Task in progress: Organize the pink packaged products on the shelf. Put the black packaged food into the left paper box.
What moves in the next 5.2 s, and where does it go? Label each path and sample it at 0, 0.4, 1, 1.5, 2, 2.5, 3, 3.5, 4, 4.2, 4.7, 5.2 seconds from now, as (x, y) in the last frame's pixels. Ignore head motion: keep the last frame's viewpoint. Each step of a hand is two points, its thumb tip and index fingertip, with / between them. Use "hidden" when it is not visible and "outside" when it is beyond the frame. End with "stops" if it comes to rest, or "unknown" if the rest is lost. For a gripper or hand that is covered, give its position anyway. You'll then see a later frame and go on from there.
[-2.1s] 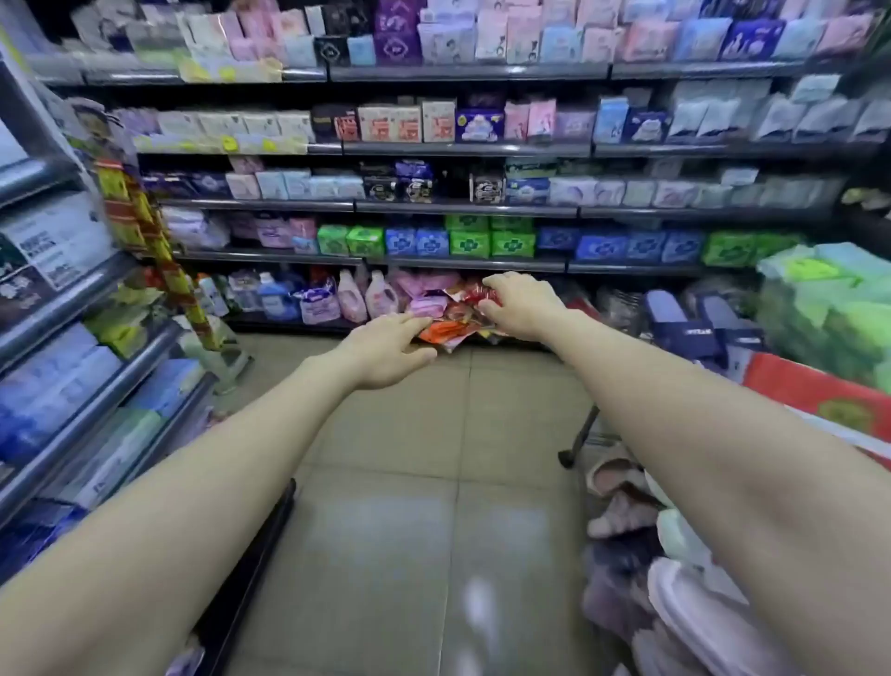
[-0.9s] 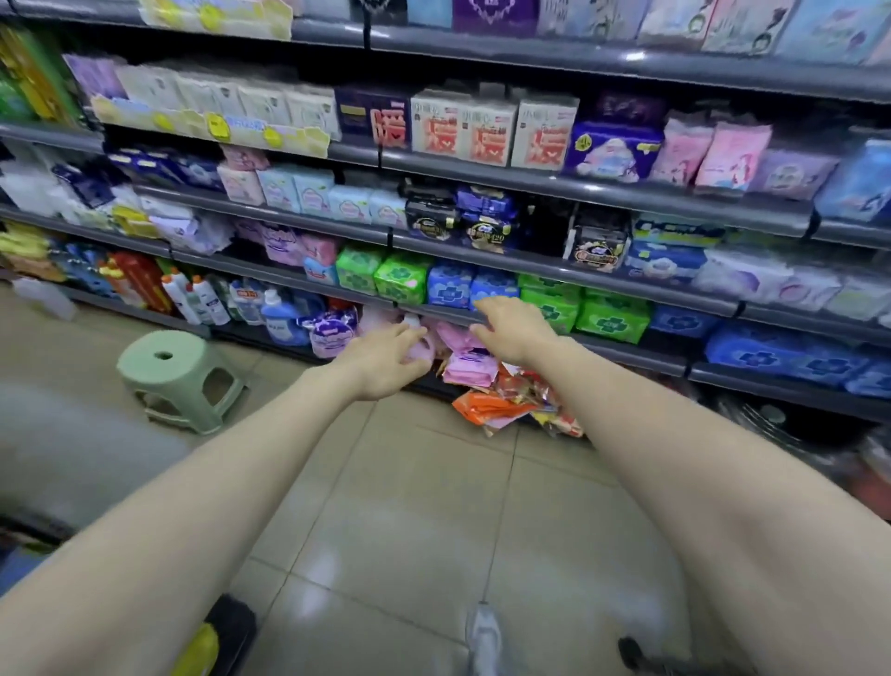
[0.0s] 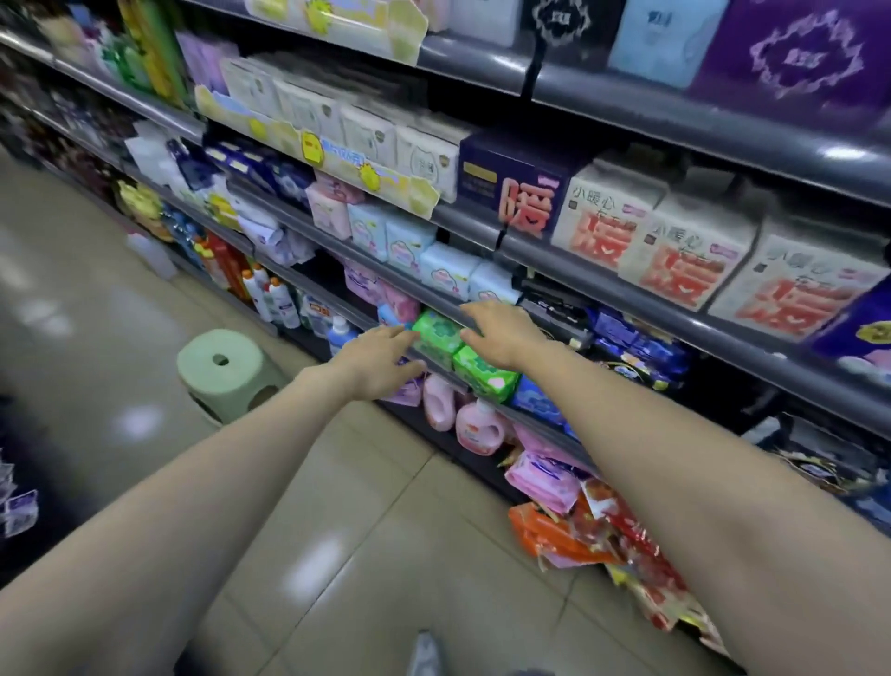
left hand: (425, 361)/(418, 323) (330, 285)/(320, 262) (170, 262)/(150, 254) (29, 245)/(10, 238) outside outside outside outside outside outside outside outside
right hand: (463, 328)/(463, 302) (359, 259)/(356, 245) (190, 236)/(182, 226) (57, 212)/(48, 206) outside outside outside outside outside outside outside outside

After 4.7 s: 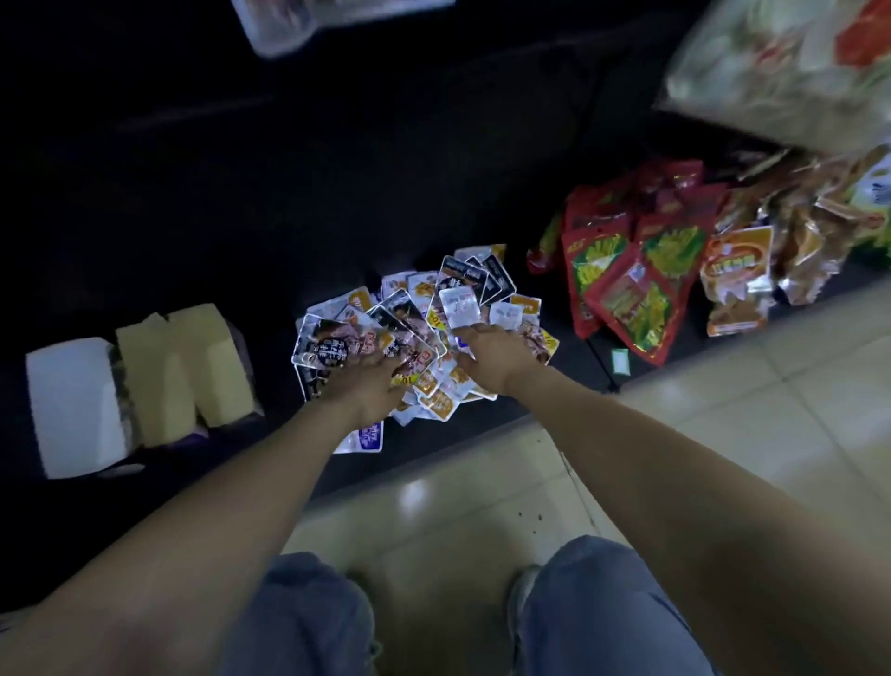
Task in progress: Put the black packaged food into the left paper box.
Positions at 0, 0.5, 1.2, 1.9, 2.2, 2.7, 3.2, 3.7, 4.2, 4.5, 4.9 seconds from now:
bunch of black snack packets: (341, 348) (341, 348) (348, 356) (370, 468) (321, 455) (304, 441) (278, 453) (228, 492) (183, 489) (170, 488) (170, 488)
bunch of black snack packets: hidden hidden hidden hidden hidden hidden (314, 379) (314, 379) (314, 379) (314, 379) (332, 366)
left hand: (408, 383)/(398, 351) (389, 405)/(387, 372) (380, 408)/(386, 373) (370, 453)/(364, 412) (325, 441)/(317, 444) (295, 434)/(296, 428) (260, 442)/(275, 446) (201, 509)/(159, 487) (243, 507)/(235, 464) (295, 456)/(294, 436) (327, 384)/(310, 354)
right hand: (458, 352)/(455, 326) (434, 382)/(435, 360) (438, 354)/(445, 342) (378, 431)/(387, 414) (359, 395)/(364, 390) (364, 381)/(376, 362) (317, 457)/(324, 445) (267, 483)/(262, 454) (309, 435)/(292, 432) (357, 423)/(344, 388) (368, 401)/(363, 365)

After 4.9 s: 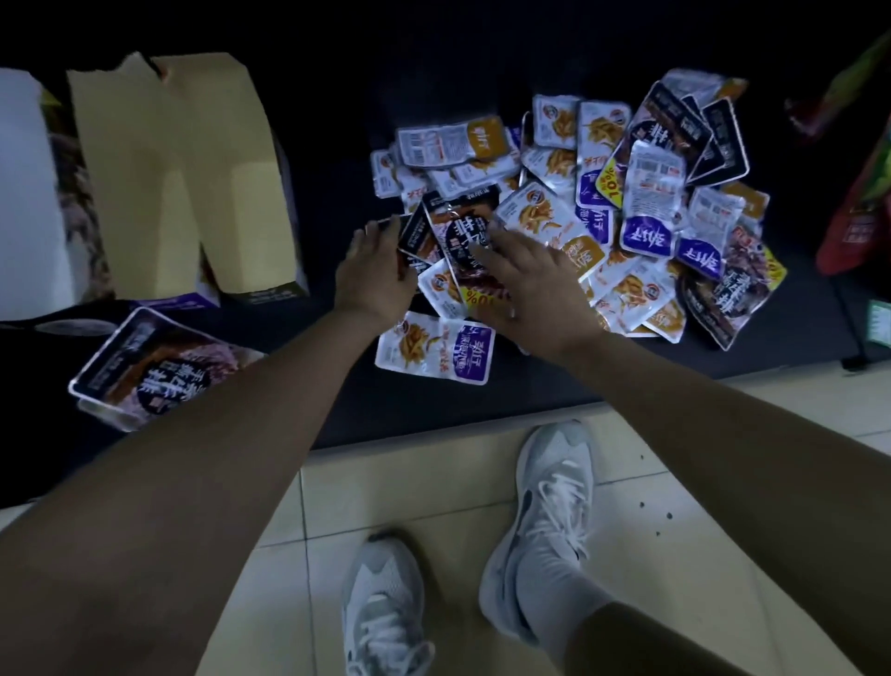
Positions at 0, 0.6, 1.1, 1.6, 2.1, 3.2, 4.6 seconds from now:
bunch of black snack packets: (420, 237) (425, 262) (421, 296) (371, 323) (271, 389) (214, 387) (214, 387)
bunch of black snack packets: hidden hidden (484, 238) (484, 238) (484, 238) (470, 259) (570, 261)
left hand: (410, 264)/(389, 211) (418, 248)/(409, 252) (392, 312)/(386, 299) (356, 309)/(326, 289) (213, 371)/(200, 373) (393, 321)/(398, 301) (561, 294)/(553, 270)
right hand: (476, 305)/(476, 244) (508, 295)/(506, 285) (473, 325)/(472, 263) (448, 318)/(459, 278) (322, 365)/(337, 350) (495, 350)/(467, 294) (661, 318)/(668, 284)

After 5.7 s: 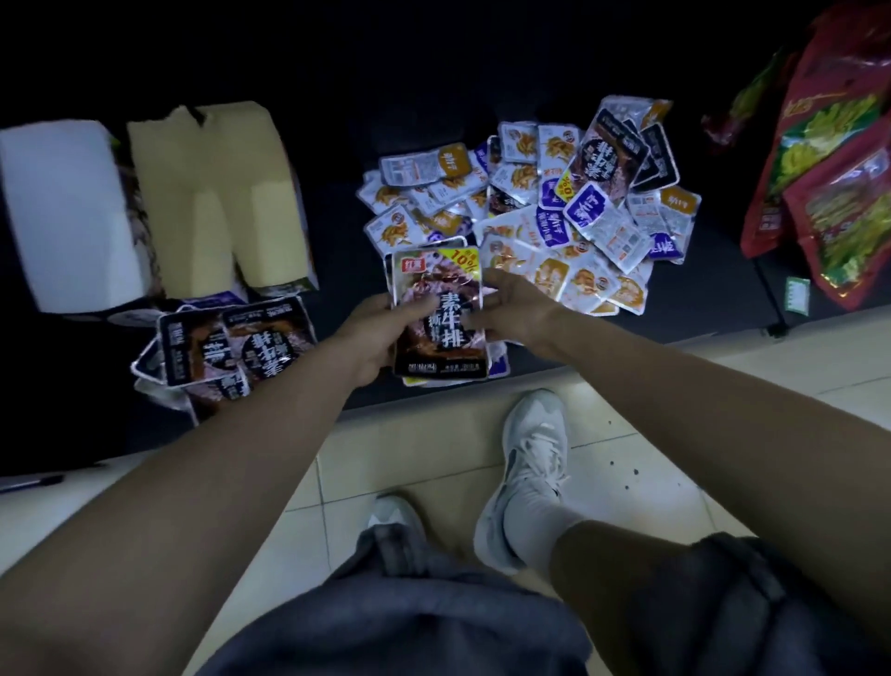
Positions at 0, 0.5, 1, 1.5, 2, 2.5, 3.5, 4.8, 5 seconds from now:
bunch of black snack packets: (439, 312) (228, 354) (238, 345) (254, 328) stops
bunch of black snack packets: hidden hidden hidden hidden (510, 201) (510, 201) (457, 167) (462, 197) (460, 205)
left hand: (440, 302)/(435, 307) (219, 363)/(161, 375) (298, 352)/(256, 314) (451, 351)/(457, 303) (452, 339)/(463, 277) (523, 276)/(496, 256) (447, 182)/(439, 173) (441, 203)/(432, 189) (436, 214)/(441, 210)
right hand: (458, 321)/(471, 283) (335, 364)/(340, 325) (410, 331)/(400, 310) (533, 314)/(529, 260) (535, 310)/(545, 270) (566, 260)/(575, 216) (563, 233)/(567, 222) (518, 246)/(566, 197) (530, 254)/(559, 197)

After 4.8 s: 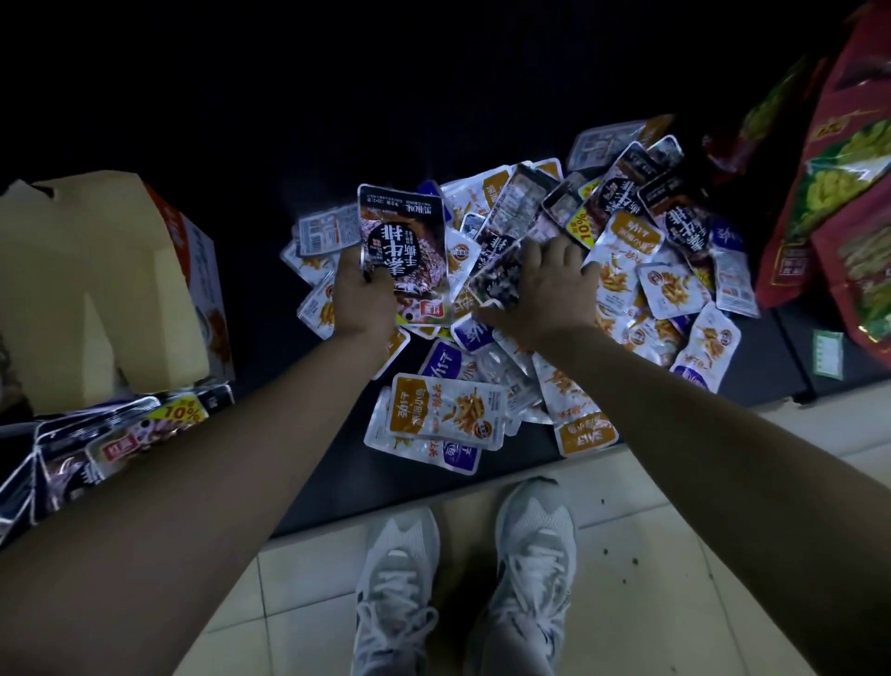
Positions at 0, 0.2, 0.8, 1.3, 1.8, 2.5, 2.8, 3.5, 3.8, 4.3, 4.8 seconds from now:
bunch of black snack packets: (404, 255) (400, 267) (438, 268) (513, 252) (505, 237) (479, 342) (470, 350) (137, 491) (40, 519) (107, 509) (96, 443)
left hand: (376, 268)/(366, 246) (370, 281)/(378, 274) (413, 278)/(403, 249) (508, 288)/(492, 252) (469, 241)/(452, 243) (435, 352)/(419, 328) (441, 367)/(414, 364) (105, 498)/(107, 487) (21, 521)/(36, 524) (31, 472)/(36, 443) (422, 379)/(416, 376)
right hand: (476, 312)/(533, 246) (492, 319)/(524, 248) (533, 285)/(560, 260) (621, 305)/(632, 300) (601, 315)/(610, 304) (538, 330)/(526, 344) (467, 327)/(524, 304) (189, 490)/(189, 466) (118, 524)/(136, 459) (187, 464)/(194, 446) (504, 360)/(490, 343)

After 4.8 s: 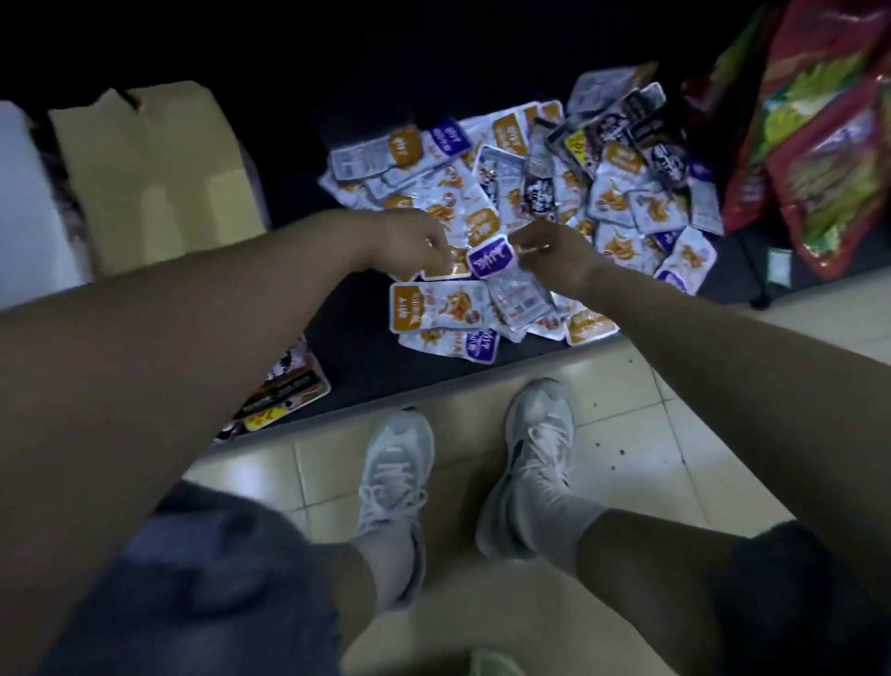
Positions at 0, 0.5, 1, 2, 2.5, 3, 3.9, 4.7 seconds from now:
bunch of black snack packets: (539, 181) (539, 181) (487, 214) (427, 232) (417, 227) (412, 232) (432, 238) (424, 241)
black snack packet: hidden hidden hidden hidden (529, 185) (544, 145) hidden hidden
black snack packet: hidden hidden hidden hidden hidden hidden (489, 222) (508, 210)
left hand: (456, 261)/(448, 266) (483, 260)/(485, 217) (483, 210)/(470, 211) (410, 226)/(413, 227) (396, 221)/(399, 228) (395, 225)/(398, 225) (430, 221)/(393, 210) (423, 222)/(385, 218)
right hand: (519, 256)/(505, 246) (507, 264)/(513, 215) (526, 256)/(504, 259) (516, 222)/(527, 191) (488, 238)/(517, 213) (555, 158)/(558, 159) (497, 235)/(491, 217) (513, 200)/(540, 210)

